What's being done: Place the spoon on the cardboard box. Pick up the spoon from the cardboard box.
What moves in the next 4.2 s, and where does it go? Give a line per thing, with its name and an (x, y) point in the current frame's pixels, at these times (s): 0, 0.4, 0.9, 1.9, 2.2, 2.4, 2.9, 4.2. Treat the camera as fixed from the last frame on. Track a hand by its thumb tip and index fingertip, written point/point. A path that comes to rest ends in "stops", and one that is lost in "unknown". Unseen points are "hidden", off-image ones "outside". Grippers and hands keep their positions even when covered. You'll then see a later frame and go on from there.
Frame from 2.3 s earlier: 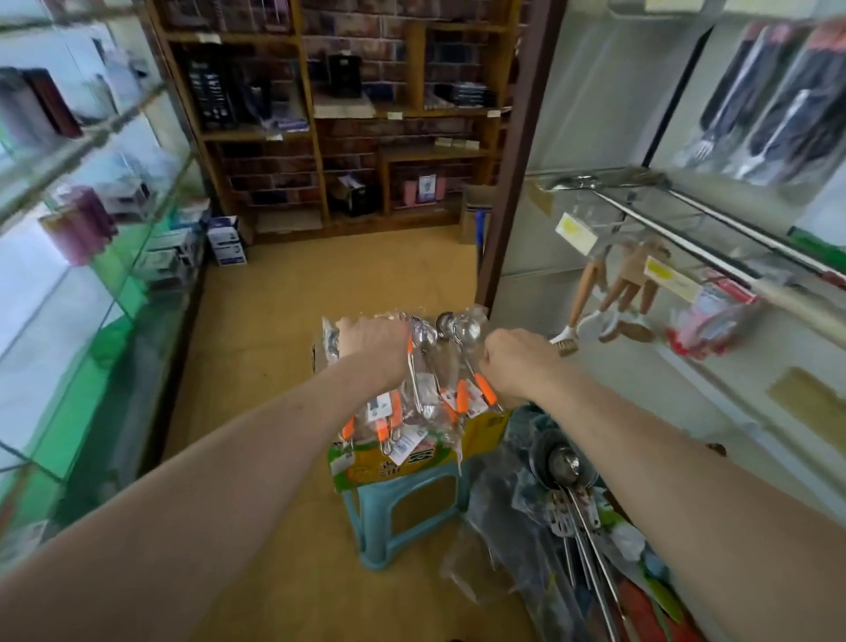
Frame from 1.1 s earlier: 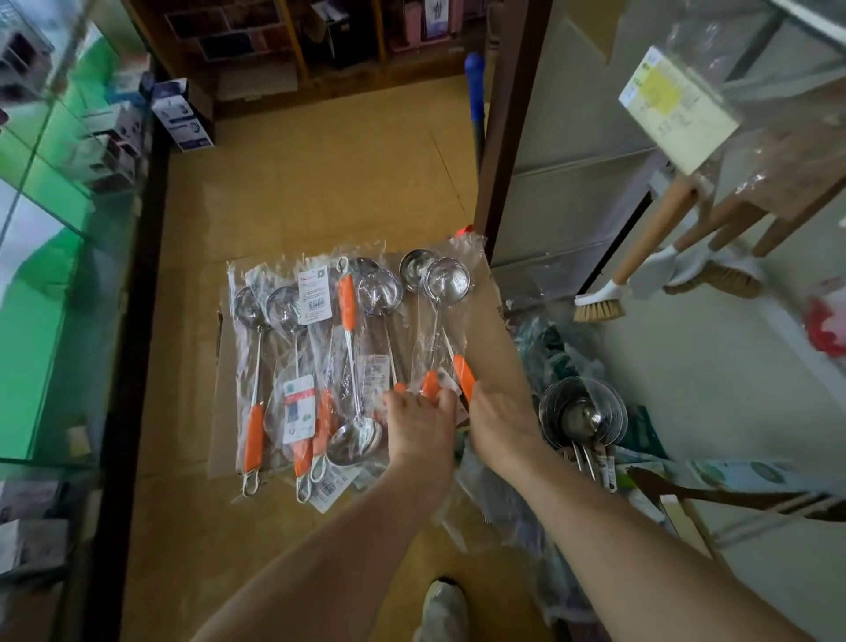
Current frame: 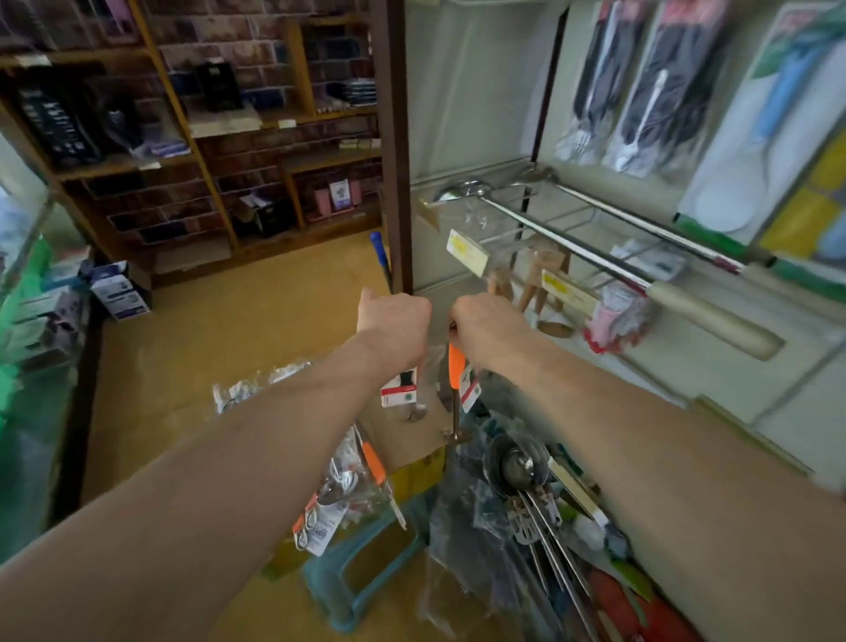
orange-handled steel ladle in plastic wrap: (456, 393) (526, 471) outside hidden hidden hidden hidden hidden
orange-handled steel ladle in plastic wrap: (412, 387) (463, 451) outside hidden hidden hidden hidden hidden
left hand: (396, 325)/(409, 335) (466, 379)/(480, 397) outside unknown
right hand: (463, 319)/(461, 323) (570, 388)/(563, 378) outside unknown

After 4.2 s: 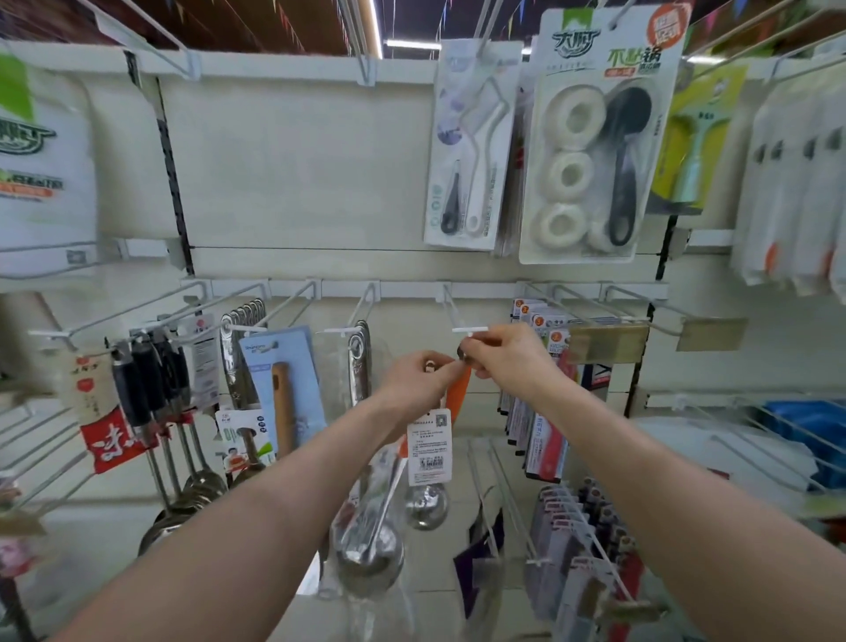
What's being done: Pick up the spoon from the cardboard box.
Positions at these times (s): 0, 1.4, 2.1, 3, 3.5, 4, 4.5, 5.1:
orange-handled steel ladle in plastic wrap: (444, 430) (471, 477) stops
orange-handled steel ladle in plastic wrap: (397, 474) (444, 491) (434, 504) (434, 494) (491, 479) (451, 472) (457, 466) (459, 463)
left hand: (465, 357)/(457, 362) (463, 402)/(475, 391) (464, 401)/(471, 405) (456, 369)/(465, 377) (476, 365)/(484, 373) (464, 391)/(472, 406) (466, 379)/(474, 401) (487, 372)/(484, 391)
right hand: (465, 345)/(462, 359) (458, 371)/(453, 379) (467, 372)/(461, 387) (454, 402)/(455, 412) (469, 375)/(459, 393) (460, 351)/(456, 360) (470, 339)/(469, 363) (467, 332)/(458, 344)

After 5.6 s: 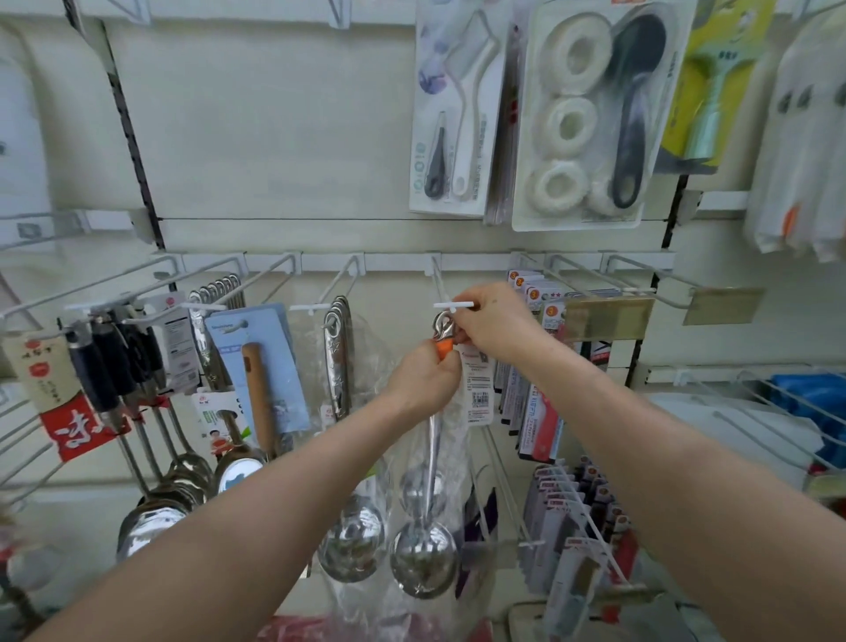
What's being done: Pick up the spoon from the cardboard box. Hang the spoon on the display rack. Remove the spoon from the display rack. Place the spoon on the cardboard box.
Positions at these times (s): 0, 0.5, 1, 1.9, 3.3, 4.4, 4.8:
orange-handled steel ladle in plastic wrap: (434, 447) (439, 406) (434, 424) (434, 424) hidden hidden hidden
left hand: (454, 349)/(464, 368) (444, 350)/(446, 371) (432, 365)/(426, 379) outside outside unknown
right hand: (451, 307)/(445, 324) (451, 309)/(451, 325) (463, 345)/(453, 350) outside outside outside outside

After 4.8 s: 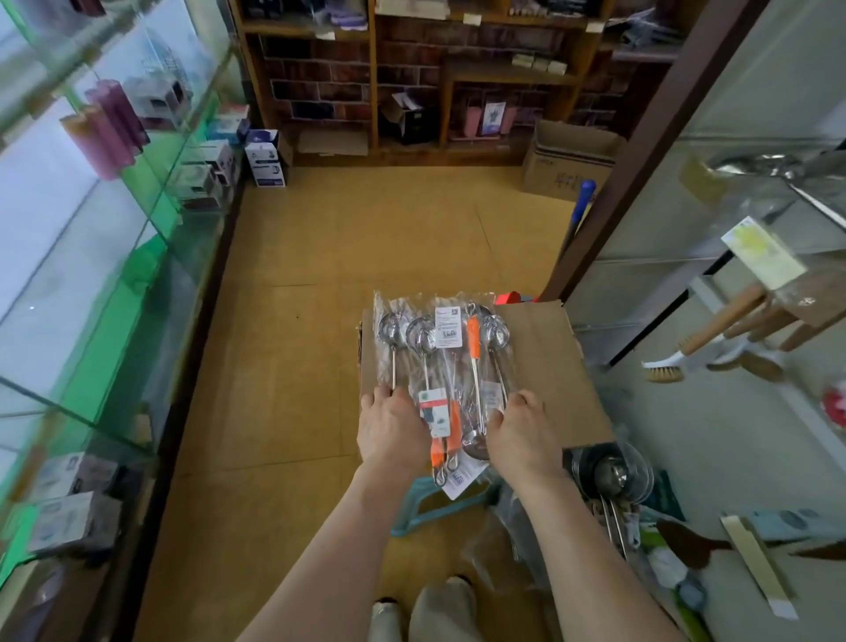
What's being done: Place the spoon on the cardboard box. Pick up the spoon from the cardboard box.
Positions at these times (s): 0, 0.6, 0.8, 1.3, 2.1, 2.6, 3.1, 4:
orange-handled steel ladle in clear wrap: (500, 373) (504, 395) (502, 397) (502, 399) (512, 395) (565, 388) (708, 468) hidden
orange-handled steel ladle with white tag: (476, 375) (476, 375) (476, 375) (477, 375) (493, 360) (533, 364) (699, 454) hidden
left hand: (411, 410)/(402, 394) (466, 408)/(457, 396) (469, 417)/(465, 413) (489, 365)/(469, 371) (505, 356)/(501, 355) (569, 364)/(547, 355) (767, 459)/(757, 465) unknown
right hand: (497, 406)/(505, 404) (508, 420)/(521, 427) (508, 421)/(522, 431) (511, 431)/(524, 433) (530, 418)/(538, 436) (612, 388)/(600, 398) (832, 442)/(807, 475) unknown

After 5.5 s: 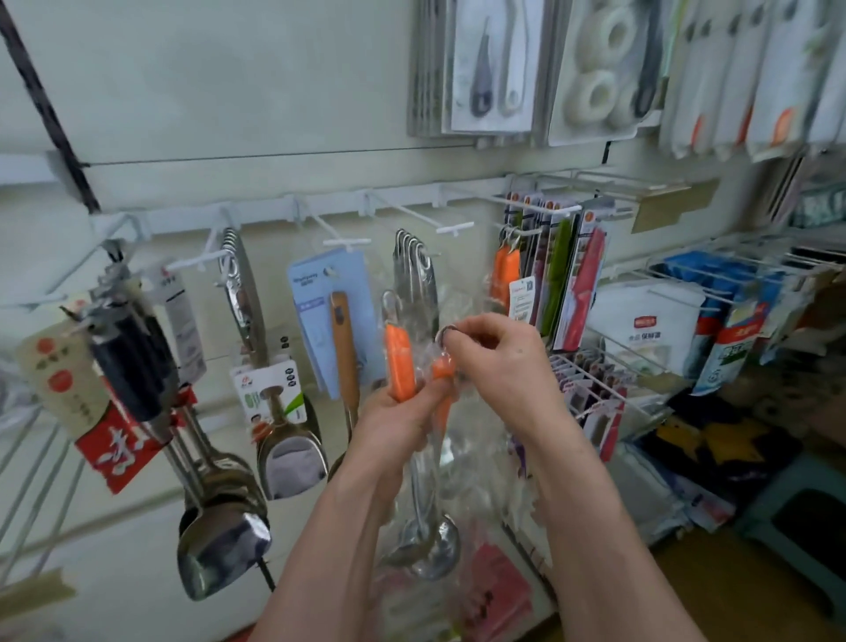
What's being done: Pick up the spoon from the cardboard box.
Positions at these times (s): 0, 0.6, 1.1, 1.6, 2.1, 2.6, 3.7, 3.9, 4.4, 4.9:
orange-handled steel ladle in clear wrap: (438, 447) (621, 324) (670, 290) (669, 283) (597, 287) (653, 248) stops
orange-handled steel ladle with white tag: (410, 426) (490, 369) (503, 348) (502, 340) (474, 344) (479, 378) (551, 388) (552, 389) (547, 389) (568, 375)
left hand: (451, 375)/(452, 402) (536, 304)/(546, 332) (543, 278)/(548, 307) (539, 271)/(552, 299) (509, 287)/(510, 298) (511, 326)/(522, 346) (581, 338)/(571, 352) (581, 345)/(576, 351) (568, 346)/(568, 348) (565, 383)/(548, 386)
right hand: (447, 332)/(442, 342) (539, 268)/(529, 270) (544, 235)/(536, 237) (540, 227)/(534, 228) (509, 237)/(492, 238) (545, 269)/(536, 257) (563, 272)/(561, 263) (580, 257)/(572, 252) (566, 286)/(557, 287) (583, 274)/(575, 287)

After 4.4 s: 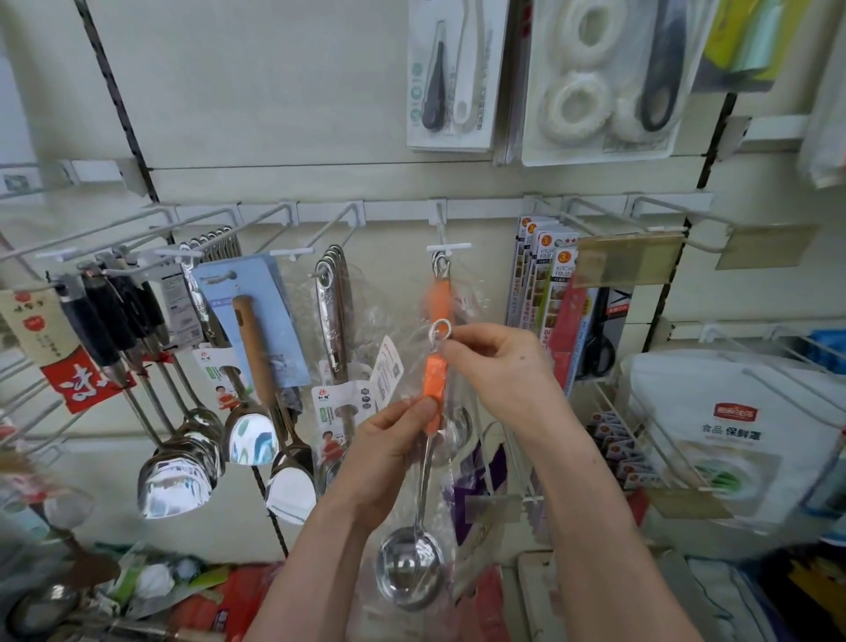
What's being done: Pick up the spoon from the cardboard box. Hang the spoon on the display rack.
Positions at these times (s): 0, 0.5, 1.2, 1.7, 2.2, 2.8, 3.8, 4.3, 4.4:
orange-handled steel ladle with white tag: (430, 450) (447, 441) (433, 433) (440, 403) (446, 382) (446, 374) (440, 364) stops
left hand: (438, 406)/(445, 409) (442, 450)/(436, 447) (442, 314)/(424, 275) (440, 292)/(430, 317) (410, 275)/(395, 304) (428, 289)/(421, 300) (333, 338)/(332, 320) (63, 437)/(66, 412) outside
right hand: (439, 335)/(432, 334) (460, 325)/(445, 338) (438, 312)/(424, 326) (448, 274)/(434, 286) (451, 254)/(441, 271) (442, 280)/(425, 286) (410, 350)/(414, 305) (149, 455)/(166, 412) (87, 481)/(110, 435)

